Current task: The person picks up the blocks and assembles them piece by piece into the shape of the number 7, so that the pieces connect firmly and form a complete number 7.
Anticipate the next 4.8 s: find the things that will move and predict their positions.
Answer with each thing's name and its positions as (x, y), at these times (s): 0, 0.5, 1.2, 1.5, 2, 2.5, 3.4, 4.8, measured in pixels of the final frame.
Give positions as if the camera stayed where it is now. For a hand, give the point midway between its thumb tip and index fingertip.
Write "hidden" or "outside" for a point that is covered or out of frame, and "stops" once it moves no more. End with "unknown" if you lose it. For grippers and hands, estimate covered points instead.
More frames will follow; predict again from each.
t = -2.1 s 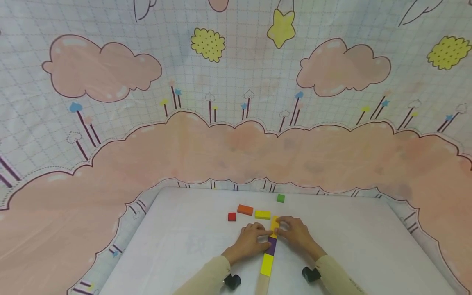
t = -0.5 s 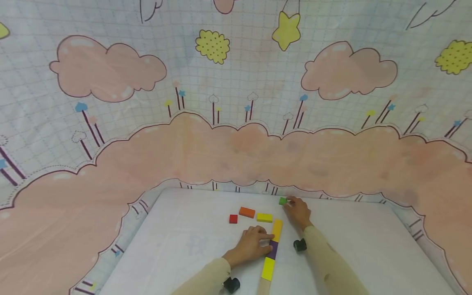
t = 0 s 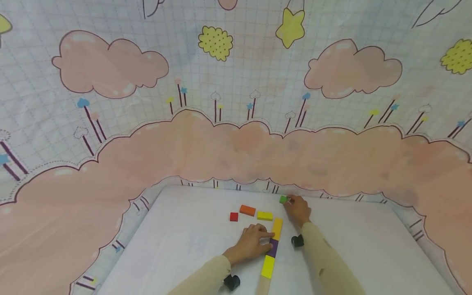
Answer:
small green cube: (284, 199) (283, 203) (282, 209) (281, 210) (281, 210) (279, 211) stops
right hand: (281, 200) (281, 204) (280, 209) (280, 209) (279, 210) (278, 211) (277, 213) (277, 215)

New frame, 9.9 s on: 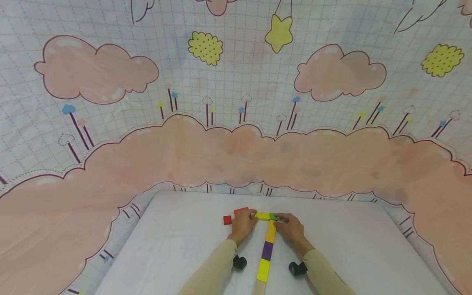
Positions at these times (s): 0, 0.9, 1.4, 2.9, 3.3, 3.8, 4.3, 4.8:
left hand: (252, 215) (252, 216) (251, 218) (237, 208) (236, 209) (235, 209) stops

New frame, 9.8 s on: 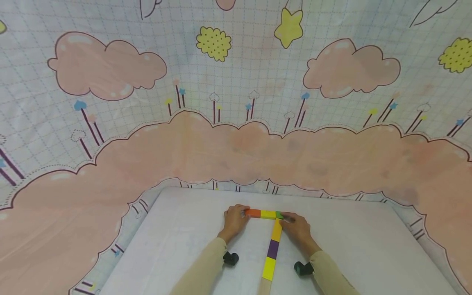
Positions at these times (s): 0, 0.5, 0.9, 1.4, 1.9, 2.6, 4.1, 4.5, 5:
left hand: (245, 212) (243, 210) (241, 208) (240, 205) (237, 213) (227, 220) (228, 219) (228, 217) (230, 214)

